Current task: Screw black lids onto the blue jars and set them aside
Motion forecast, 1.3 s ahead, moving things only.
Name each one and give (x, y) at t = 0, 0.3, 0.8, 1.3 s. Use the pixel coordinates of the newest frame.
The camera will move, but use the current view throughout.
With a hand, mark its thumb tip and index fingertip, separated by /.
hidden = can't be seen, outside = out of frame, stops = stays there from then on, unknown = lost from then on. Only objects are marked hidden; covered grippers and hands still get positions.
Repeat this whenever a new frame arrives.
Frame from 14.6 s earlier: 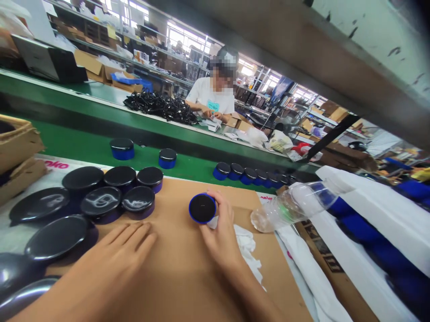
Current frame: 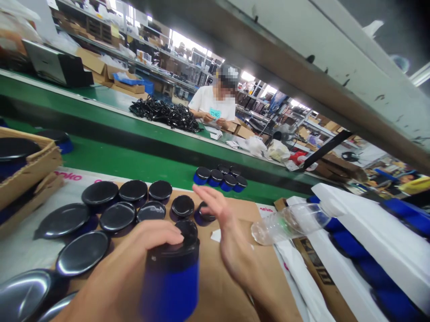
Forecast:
blue jar with black lid: (172, 279) (181, 269) (179, 267) (183, 266)
left hand: (165, 256)/(182, 240) (167, 263)/(184, 234) (173, 268)/(189, 237) (189, 309)/(185, 233)
right hand: (218, 209)/(189, 190) (198, 241)/(181, 217) (201, 235)/(183, 211) (203, 233)/(156, 240)

